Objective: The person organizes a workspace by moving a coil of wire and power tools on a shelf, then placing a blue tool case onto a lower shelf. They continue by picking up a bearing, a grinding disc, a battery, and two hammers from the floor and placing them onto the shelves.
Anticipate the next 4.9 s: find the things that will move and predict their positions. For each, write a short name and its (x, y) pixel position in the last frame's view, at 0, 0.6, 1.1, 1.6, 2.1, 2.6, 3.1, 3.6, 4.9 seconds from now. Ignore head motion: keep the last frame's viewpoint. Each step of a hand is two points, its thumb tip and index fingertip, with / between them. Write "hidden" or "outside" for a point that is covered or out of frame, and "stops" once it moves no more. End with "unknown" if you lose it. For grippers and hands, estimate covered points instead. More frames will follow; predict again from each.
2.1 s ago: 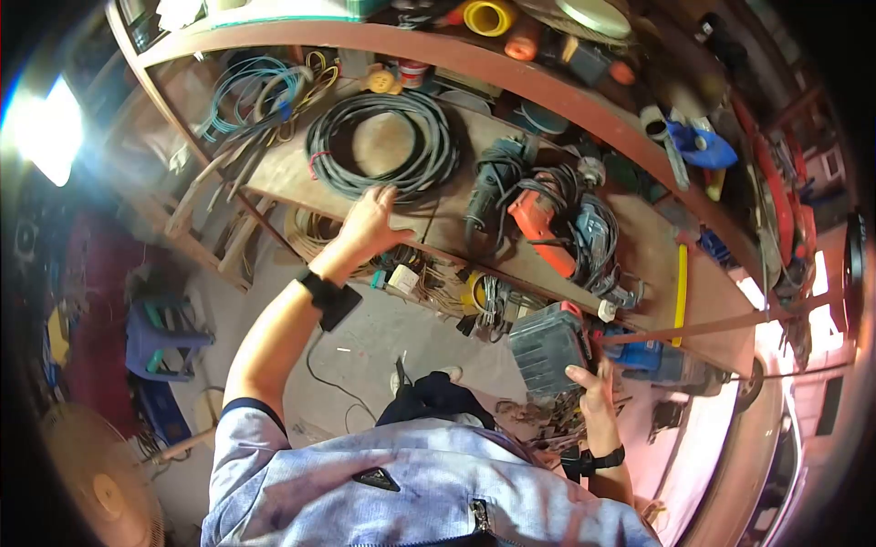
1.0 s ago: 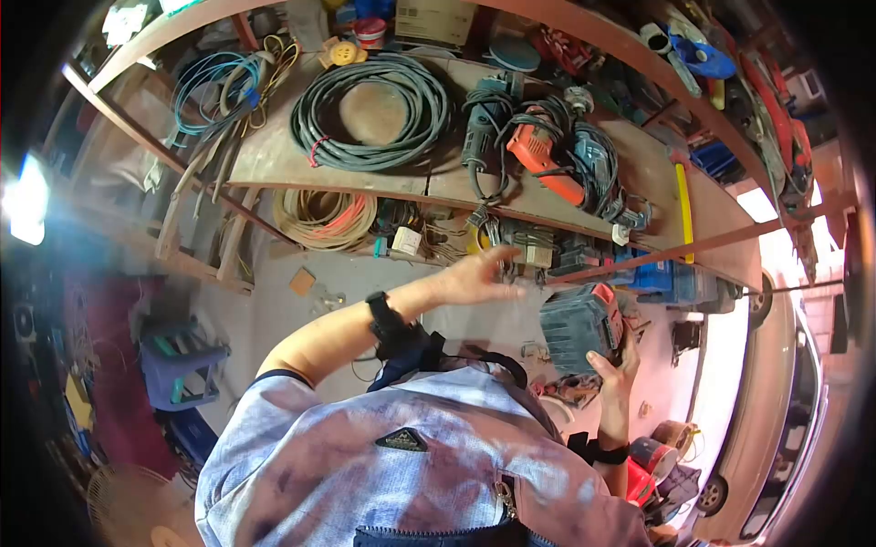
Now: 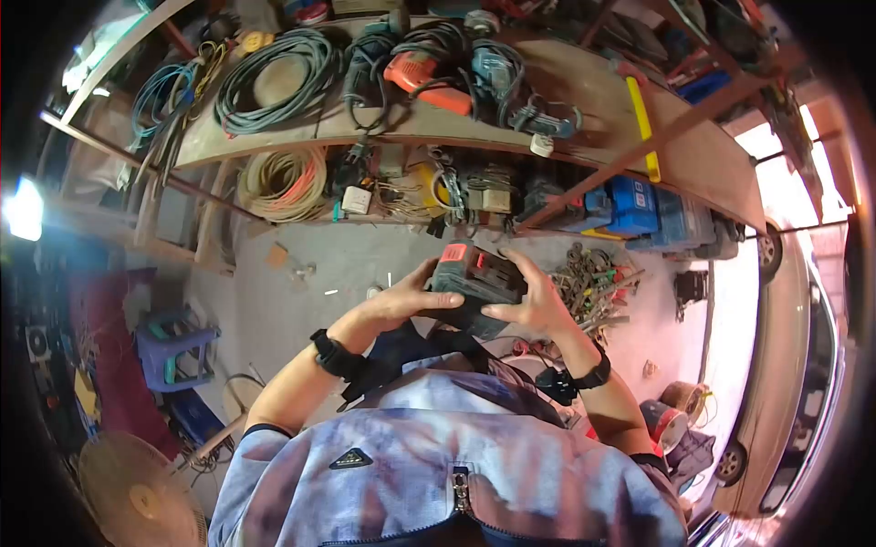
dark grey battery pack with red latch: (474, 287) (474, 299) (495, 276) (481, 277) (473, 281) (485, 279) (531, 237) (599, 94) (527, 29)
left hand: (460, 296)/(455, 264) (461, 319)/(448, 265) (368, 284)/(375, 295) (374, 280)/(384, 291) (384, 289)/(390, 294) (398, 290)/(401, 294) (411, 275)/(413, 278) (420, 204)/(423, 208) (570, 96)/(553, 81)
right hand: (491, 313)/(509, 251) (482, 326)/(483, 274) (501, 282)/(499, 275) (488, 285)/(491, 278) (478, 291)/(483, 273) (495, 293)/(499, 273) (547, 253)/(551, 230) (612, 96)/(615, 89) (521, 34)/(547, 12)

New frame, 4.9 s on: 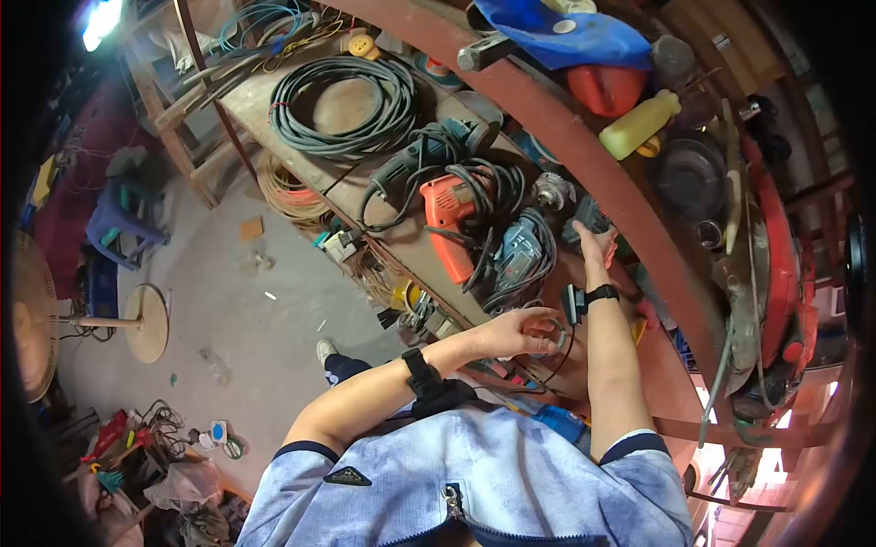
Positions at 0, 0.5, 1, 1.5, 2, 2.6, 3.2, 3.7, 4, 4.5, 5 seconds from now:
left hand: (554, 349)/(557, 313) (524, 355)/(531, 328) (396, 346)/(397, 352) (363, 352)/(369, 351) (391, 500)/(396, 495) (454, 535)/(456, 531) (491, 518)/(494, 516) outside outside outside (499, 533)/(499, 533)
right hand: (577, 226)/(619, 219) (589, 230)/(610, 239) (534, 404)/(531, 402) (367, 538)/(368, 540) outside outside outside outside outside outside (530, 540)/(531, 539)

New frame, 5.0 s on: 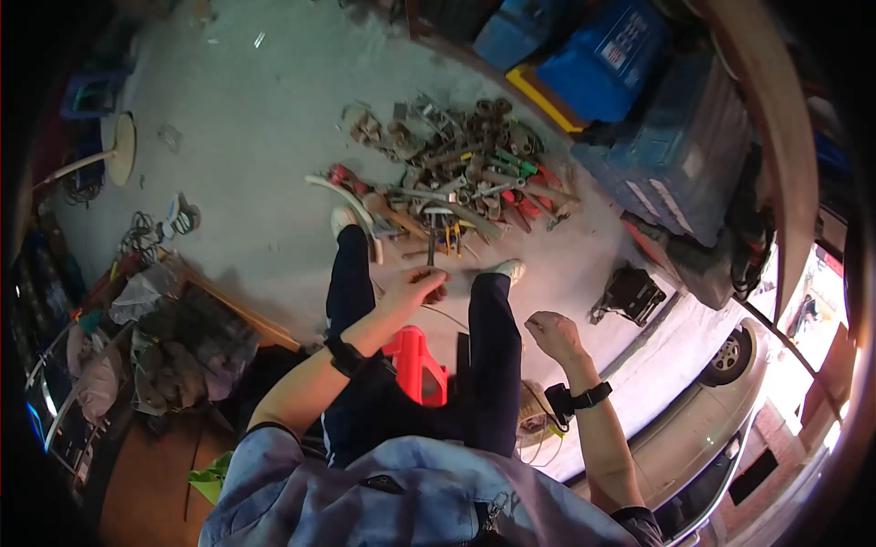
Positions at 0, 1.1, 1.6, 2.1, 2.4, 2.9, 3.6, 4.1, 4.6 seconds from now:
wooden-handled sledgehammer: (458, 212) (404, 200) (409, 206) (403, 220) (399, 219) (402, 239) (411, 239) (410, 234) (418, 238)
left hand: (443, 273)/(449, 277) (413, 236)/(422, 235) (431, 228)/(439, 233) (428, 238)/(423, 245) (429, 236)/(424, 244) (428, 254)/(425, 262) (429, 251)/(426, 258) stops
right hand: (531, 326)/(535, 324) (429, 233)/(431, 233) (442, 280)/(449, 278) (432, 311)/(434, 302) (429, 319)/(440, 313) (422, 328)/(439, 321) (421, 327)/(440, 320) (420, 324)/(439, 317) (423, 322)/(441, 311)

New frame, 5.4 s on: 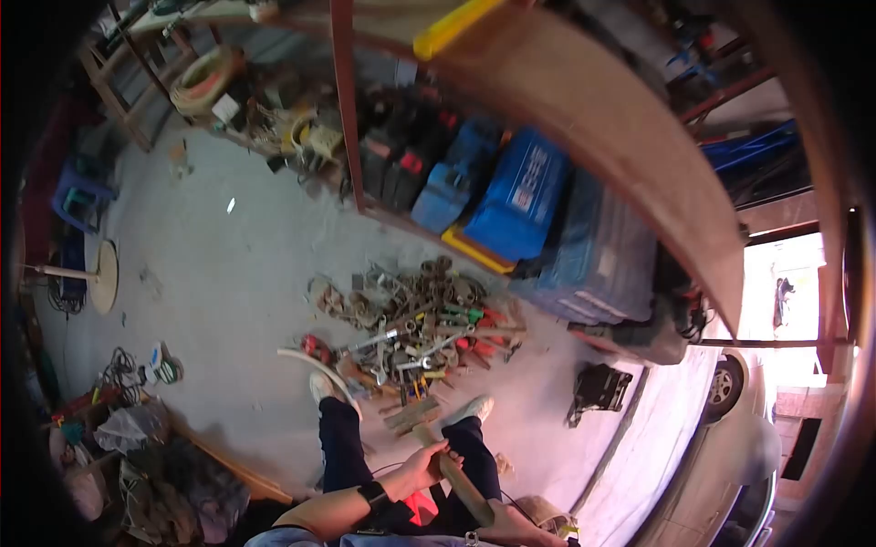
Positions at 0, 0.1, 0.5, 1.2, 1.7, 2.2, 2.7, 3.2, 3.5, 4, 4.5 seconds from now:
wooden-handled sledgehammer: (443, 461) (464, 464) (626, 310) (538, 37) (512, 32) (513, 29) (512, 36) (525, 37) (570, 56) (539, 34) (517, 41)
yellow-handled hammer with red head: (458, 22) (458, 22) (458, 22) (458, 22) (474, 13) (482, 21) (481, 25) stops
left hand: (446, 440)/(449, 447) (463, 436)/(467, 443) (649, 306)/(641, 298) (375, 149)/(386, 139) (445, 44)/(440, 27) (459, 53)/(453, 44) (463, 61)/(455, 50) (446, 53)/(441, 46) stops
right hand: (473, 532)/(479, 507) (479, 543)/(496, 520) (571, 468)/(590, 429) (515, 76)/(524, 85) (480, 57)/(514, 68) (481, 51)/(515, 60) (488, 50)/(521, 57) (514, 42)/(519, 50) (556, 63)/(561, 71) (527, 28)/(537, 48) (500, 39)/(524, 55)

